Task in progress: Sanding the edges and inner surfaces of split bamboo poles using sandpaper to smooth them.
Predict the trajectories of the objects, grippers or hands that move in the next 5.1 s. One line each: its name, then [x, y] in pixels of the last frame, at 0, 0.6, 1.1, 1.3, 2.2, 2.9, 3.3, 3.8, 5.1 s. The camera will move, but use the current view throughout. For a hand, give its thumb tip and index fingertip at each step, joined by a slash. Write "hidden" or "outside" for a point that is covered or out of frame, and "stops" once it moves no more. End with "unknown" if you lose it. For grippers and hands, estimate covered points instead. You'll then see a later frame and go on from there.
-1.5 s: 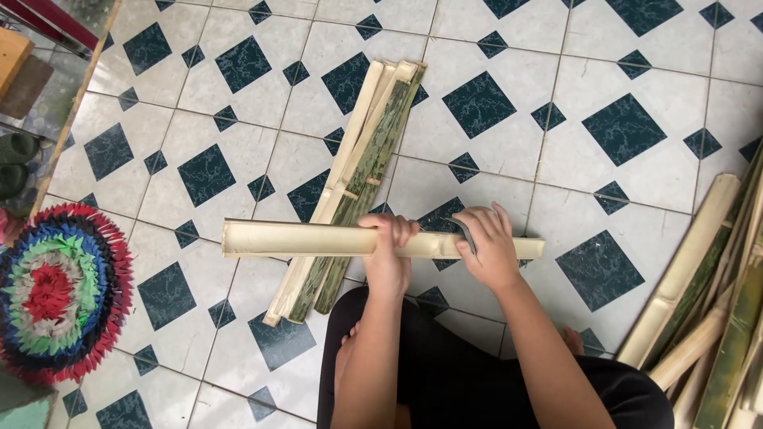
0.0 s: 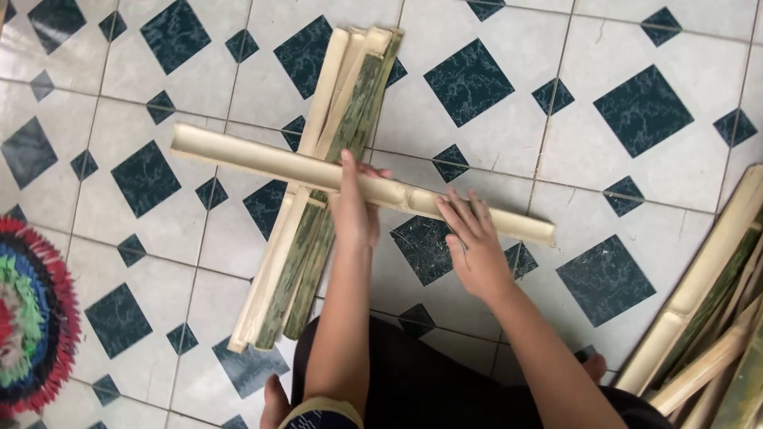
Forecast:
split bamboo slat: [367, 188] [364, 182] [375, 180] [374, 171] [391, 164] [400, 167] [395, 169] [406, 166] [391, 175]
gray sandpaper piece: [463, 236] [489, 177] [478, 169] [478, 172] [478, 184] [472, 195] [478, 196] [484, 193] hidden
left hand: [342, 153]/[361, 161] [331, 150]/[347, 191] [343, 148]/[357, 179] [357, 136]/[359, 161] [354, 150]/[378, 163] [387, 147]/[394, 170] [382, 149]/[387, 171] [403, 145]/[410, 162] [366, 140]/[379, 137]
right hand: [447, 228]/[434, 197] [471, 192]/[463, 159] [459, 186]/[457, 152] [432, 208]/[431, 168] [459, 192]/[474, 154] [472, 195]/[463, 160] [477, 205]/[468, 159] [479, 212]/[483, 163] [483, 199]/[480, 176]

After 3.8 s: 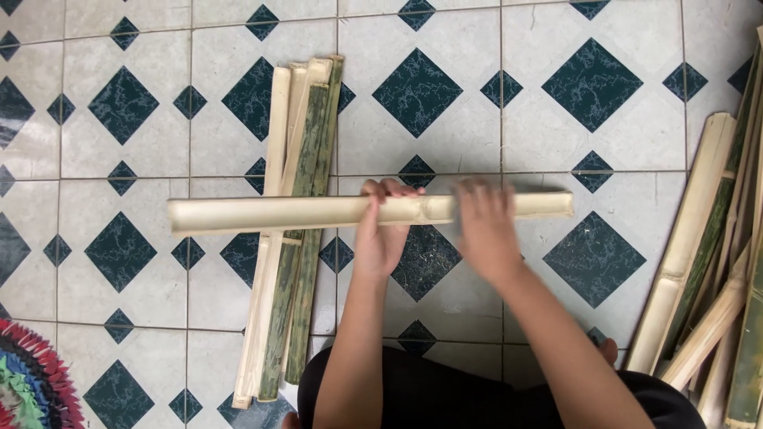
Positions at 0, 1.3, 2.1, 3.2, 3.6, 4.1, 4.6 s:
split bamboo slat: [376, 211] [365, 214] [381, 217] [369, 239] [361, 237] stops
gray sandpaper piece: [463, 212] hidden [479, 194] [456, 210] [469, 198] [485, 184] [498, 174]
left hand: [369, 192]/[380, 205] [332, 189]/[345, 182] [383, 220]/[360, 225] [359, 264]/[350, 279] [343, 264]/[341, 282] [346, 269]/[337, 291] [349, 256]/[336, 279]
right hand: [462, 232]/[456, 183] [463, 217]/[455, 197] [465, 197]/[463, 165] [447, 229]/[439, 191] [478, 205]/[459, 170] [497, 195]/[466, 169] [511, 189]/[488, 158]

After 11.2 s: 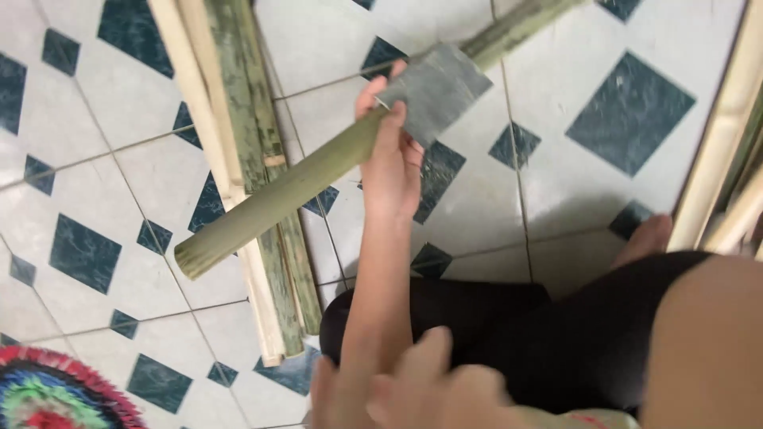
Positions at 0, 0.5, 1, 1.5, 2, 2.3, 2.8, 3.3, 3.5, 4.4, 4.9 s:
split bamboo slat: [399, 114] [391, 114] [364, 112] [327, 160] [303, 195] [275, 236] [285, 272] [273, 249] [276, 248] [239, 250] [255, 257]
gray sandpaper piece: [434, 93] [416, 95] [397, 100] [388, 130] [418, 129] [410, 124] [400, 157] [448, 92] [403, 144] [387, 150] [372, 184]
left hand: [396, 108]/[380, 78] [382, 108]/[363, 88] [369, 113]/[352, 82] [344, 130]/[349, 94] [270, 187]/[289, 102] [258, 256]/[297, 178] [278, 271]/[327, 244] [223, 262]/[281, 239] [211, 258]/[269, 236] [197, 262]/[234, 226] [242, 286]/[228, 234]

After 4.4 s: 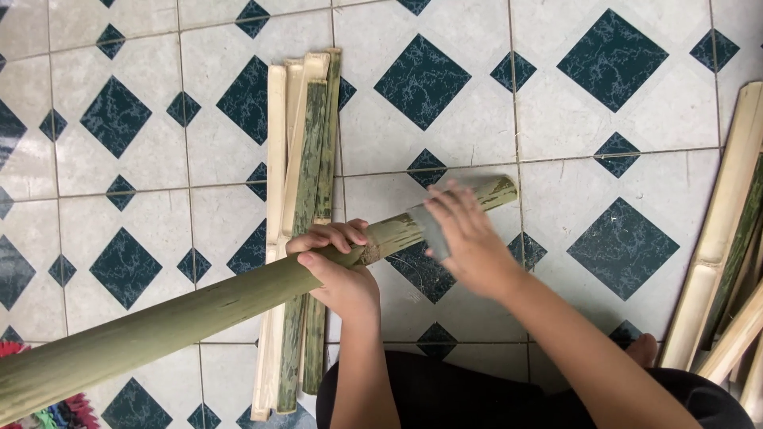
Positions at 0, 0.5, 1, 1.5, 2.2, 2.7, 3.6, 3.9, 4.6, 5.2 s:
split bamboo slat: [324, 262] [343, 266] [350, 263] [351, 267] [353, 265] [343, 272] [343, 278] [343, 279] [354, 286] [351, 280]
gray sandpaper piece: [434, 226] [423, 245] [451, 232] hidden hidden hidden [469, 203] [463, 204] [469, 214] [458, 217]
left hand: [297, 261]/[325, 245] [333, 283]/[326, 246] [336, 294]/[352, 244] [348, 293]/[367, 250] [290, 333]/[357, 251] [314, 342]/[349, 283] [320, 302]/[351, 277] [317, 309]/[364, 298] [363, 301]/[374, 309] [345, 294]/[367, 307]
right hand: [426, 245]/[426, 197] [401, 304]/[415, 214] [417, 255]/[429, 203] [436, 239]/[440, 196] [446, 235]/[443, 192] [444, 238]/[440, 193] [447, 223]/[452, 172] [445, 229]/[433, 185] [455, 226]/[436, 182] [439, 232]/[423, 186]

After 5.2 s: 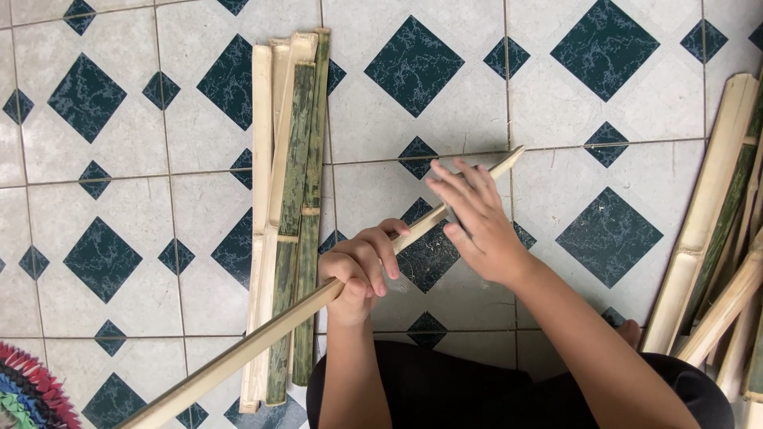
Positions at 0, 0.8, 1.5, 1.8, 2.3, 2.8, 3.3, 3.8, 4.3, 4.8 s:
split bamboo slat: [351, 275] [345, 280] [346, 273] [343, 268] [326, 245] stops
gray sandpaper piece: [458, 210] [444, 214] [447, 218] [437, 219] [442, 196] [438, 217] stops
left hand: [346, 291]/[366, 302] [327, 280]/[361, 298] [319, 271]/[358, 294] [311, 256]/[354, 286] [283, 224]/[323, 258] [285, 217]/[322, 254] stops
right hand: [438, 225]/[422, 178] [432, 247]/[408, 204] [436, 242]/[423, 191] [427, 240]/[415, 190] [429, 226]/[417, 184] [438, 217]/[427, 190] [448, 214]/[427, 193] stops

